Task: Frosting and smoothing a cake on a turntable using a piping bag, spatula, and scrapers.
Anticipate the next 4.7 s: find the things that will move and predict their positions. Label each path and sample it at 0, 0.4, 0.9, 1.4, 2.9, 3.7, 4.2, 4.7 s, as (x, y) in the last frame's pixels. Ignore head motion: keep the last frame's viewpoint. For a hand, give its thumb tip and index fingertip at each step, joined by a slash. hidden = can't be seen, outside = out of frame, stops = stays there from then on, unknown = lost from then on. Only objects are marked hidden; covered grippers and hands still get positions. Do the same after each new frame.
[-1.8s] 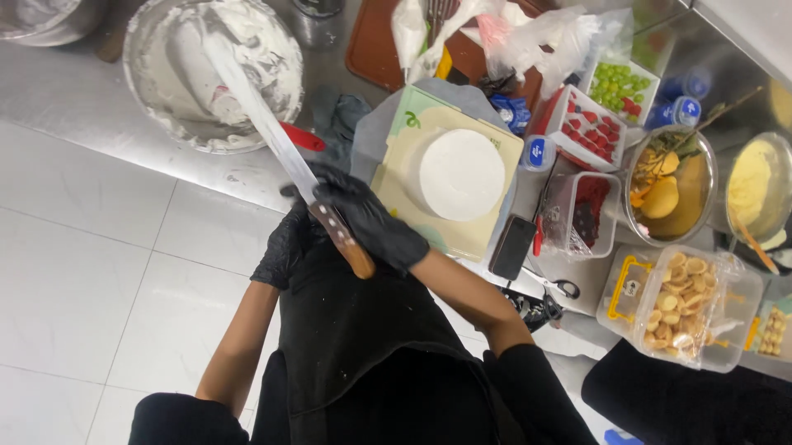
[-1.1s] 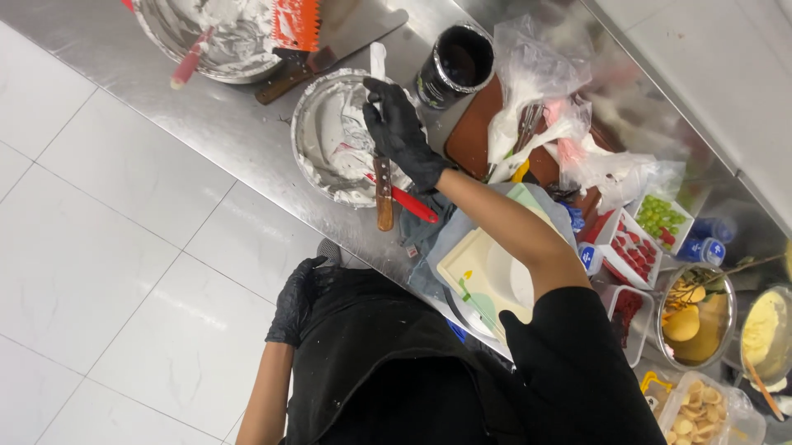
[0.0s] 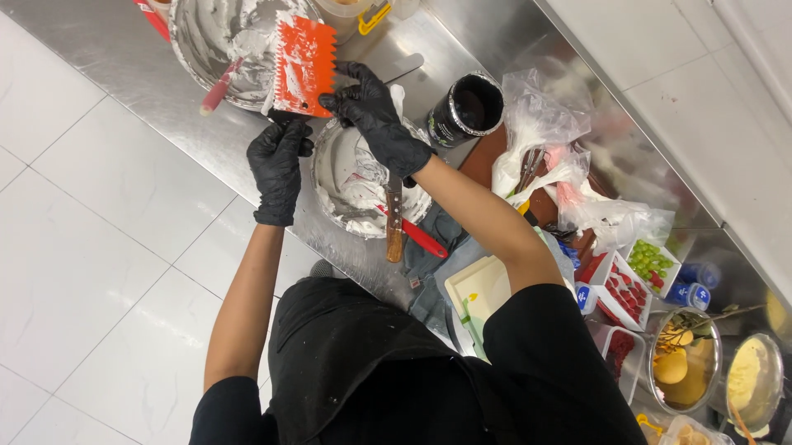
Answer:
orange serrated scraper: (304, 67) (375, 78) (508, 246) (464, 166) (468, 320) hidden hidden outside
black scraper: (285, 119) (285, 107) (297, 98) (297, 98) (297, 98) hidden hidden hidden
grey-blue wiping cloth: (427, 245) (427, 245) (427, 245) (427, 245) (433, 232) outside outside outside
left hand: (298, 125)/(303, 120) (283, 121)/(291, 123) (286, 107)/(293, 107) (285, 129)/(288, 124) (395, 255)/(400, 247) outside/(391, 438) (432, 438)/(429, 426) (430, 382)/(430, 369)
right hand: (325, 101)/(331, 71) (409, 126)/(369, 115) (518, 257)/(469, 245) (484, 179)/(482, 177) (502, 341)/(474, 317) (426, 410)/(419, 393) outside outside

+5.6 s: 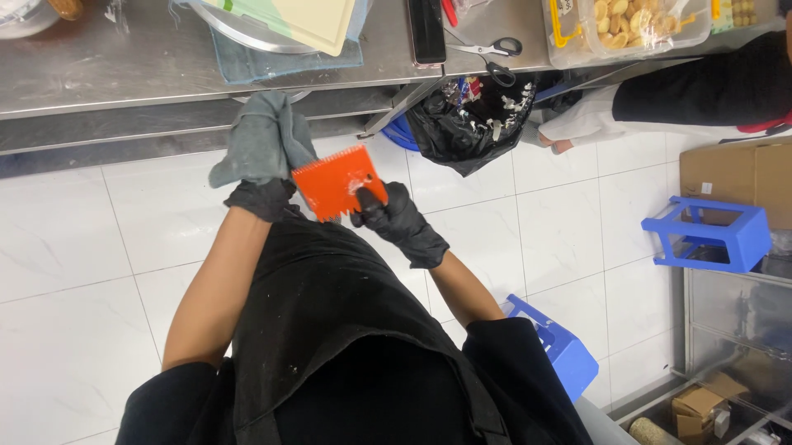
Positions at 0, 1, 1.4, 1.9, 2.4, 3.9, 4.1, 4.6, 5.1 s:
orange serrated scraper: (338, 183) (287, 143) (282, 114) (340, 91) (430, 21) outside outside outside outside
grey-blue wiping cloth: (262, 141) (258, 96) (114, 6) outside (162, 17) outside stops
white frosted cake on square board: (295, 12) (295, 12) (295, 12) (295, 12) (295, 12) outside outside outside outside
left hand: (272, 98)/(279, 105) (266, 77)/(273, 77) (115, 27)/(62, 6) (175, 5)/outside (173, 45)/(175, 16) (251, 62)/(231, 34) (166, 21)/(209, 30) (193, 37)/(229, 44) (281, 74)/(248, 56)
right hand: (361, 201)/(354, 208) (300, 166)/(302, 151) (297, 124)/(286, 107) (354, 93)/(354, 116) (448, 3)/(438, 8) outside/(351, 5) outside outside outside

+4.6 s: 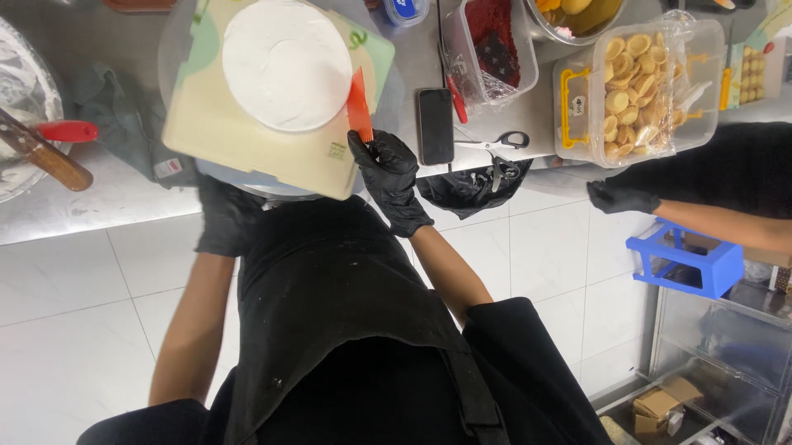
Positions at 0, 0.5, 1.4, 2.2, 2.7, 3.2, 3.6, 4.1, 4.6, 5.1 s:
orange serrated scraper: (359, 106) (357, 114) (356, 111) (364, 115) (359, 119) (369, 119) (363, 123) (384, 121) (473, 104) (300, 130)
white frosted cake on square board: (287, 66) (286, 74) (291, 69) (304, 70) (295, 84) (304, 78) (296, 77) (310, 81) (311, 78) (316, 82)
cloth-covered metal turntable: (280, 94) (280, 100) (284, 96) (293, 96) (285, 104) (292, 102) (288, 103) (296, 104) (295, 101) (306, 106)
left hand: (201, 163)/(236, 148) (292, 190)/(255, 159) (239, 165)/(262, 154) (259, 166)/(289, 161) (236, 165)/(254, 152) (254, 176)/(236, 147) (201, 156)/(240, 142) (287, 181)/(280, 161) (229, 165)/(257, 150) (196, 174)/(241, 153)
right hand: (352, 139)/(359, 135) (351, 145)/(356, 144) (347, 144)/(352, 143) (354, 147)/(360, 147) (352, 151)/(357, 150) (365, 155)/(367, 147) (356, 157)/(360, 150) (377, 152)/(383, 147) (511, 141)/(518, 117) (310, 120)/(317, 96)

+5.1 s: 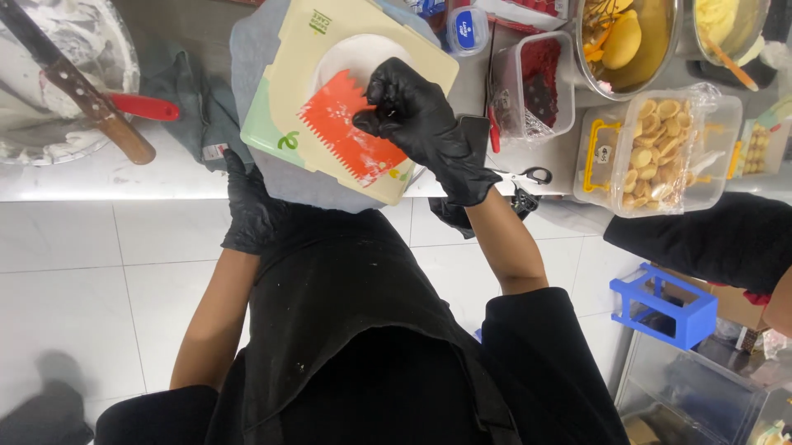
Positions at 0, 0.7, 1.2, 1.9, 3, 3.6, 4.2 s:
orange serrated scraper: (354, 126) (400, 60) (398, 52) (386, 58) (358, 87) (397, 63) (348, 93)
left hand: (226, 152)/(271, 139) (204, 155)/(264, 142) (213, 160)/(268, 149) (201, 153)/(262, 139) (234, 162)/(274, 147) (234, 161)/(283, 154) (254, 156)/(283, 150)
right hand: (364, 118)/(378, 97) (404, 59)/(425, 21) (407, 42)/(433, 29) (386, 57)/(404, 37) (361, 88)/(381, 71) (412, 49)/(440, 42) (350, 92)/(372, 74)

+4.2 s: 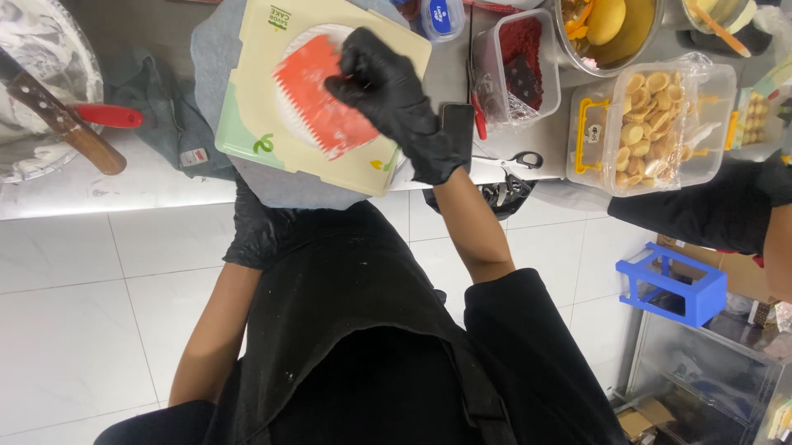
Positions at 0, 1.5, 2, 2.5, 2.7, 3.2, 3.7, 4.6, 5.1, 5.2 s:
orange serrated scraper: (325, 96) (368, 136) (366, 131) (368, 136) (367, 134) (376, 121) (395, 120) outside (28, 19) (28, 19)
white frosted cake on square board: (328, 87) (327, 90) (327, 82) (332, 92) (325, 89) (338, 74) (321, 80) (411, 65) stops
cloth-covered metal turntable: (312, 106) (313, 108) (312, 102) (313, 108) (309, 105) (318, 96) (303, 95) (387, 77) stops
left hand: (240, 164)/(269, 155) (171, 150)/(223, 136) (185, 156)/(236, 134) (221, 160)/(248, 146) (168, 157)/(227, 133) (216, 160)/(252, 144) (212, 168)/(252, 155) (9, 234)/(43, 217) (14, 236)/(39, 221) (23, 236)/(52, 221)
right hand: (327, 95)/(349, 76) (378, 130)/(400, 127) (375, 127)/(398, 126) (377, 133)/(398, 133) (374, 125)/(400, 129) (385, 118)/(407, 119) (394, 125)/(421, 123) outside outside outside

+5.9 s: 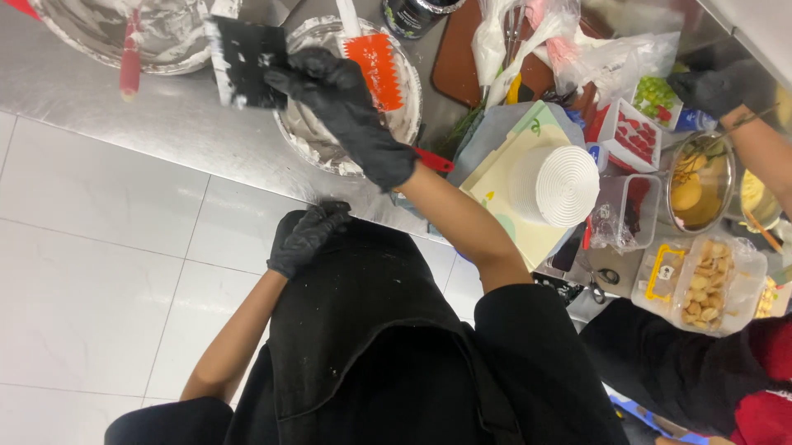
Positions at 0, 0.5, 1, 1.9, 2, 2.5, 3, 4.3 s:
black scraper: (250, 62) (500, 219) (481, 264) (483, 301) (484, 304) (485, 322) hidden (470, 332)
grey-blue wiping cloth: (433, 185) (433, 185) (439, 208) (470, 326) (479, 333) (460, 317) (482, 311) (512, 346)
left hand: (342, 219)/(348, 211) (411, 211)/(409, 185) (416, 208)/(411, 189) (455, 292)/(448, 275) (461, 288)/(453, 282) (424, 257)/(450, 259) (458, 259)/(456, 261) (452, 285)/(483, 288)
right hand: (283, 80)/(279, 65) (494, 235)/(499, 232) (466, 273)/(474, 266) (442, 318)/(439, 312) (458, 326)/(442, 316) (481, 319)/(471, 315) (444, 310)/(441, 295) (466, 311)/(460, 306)

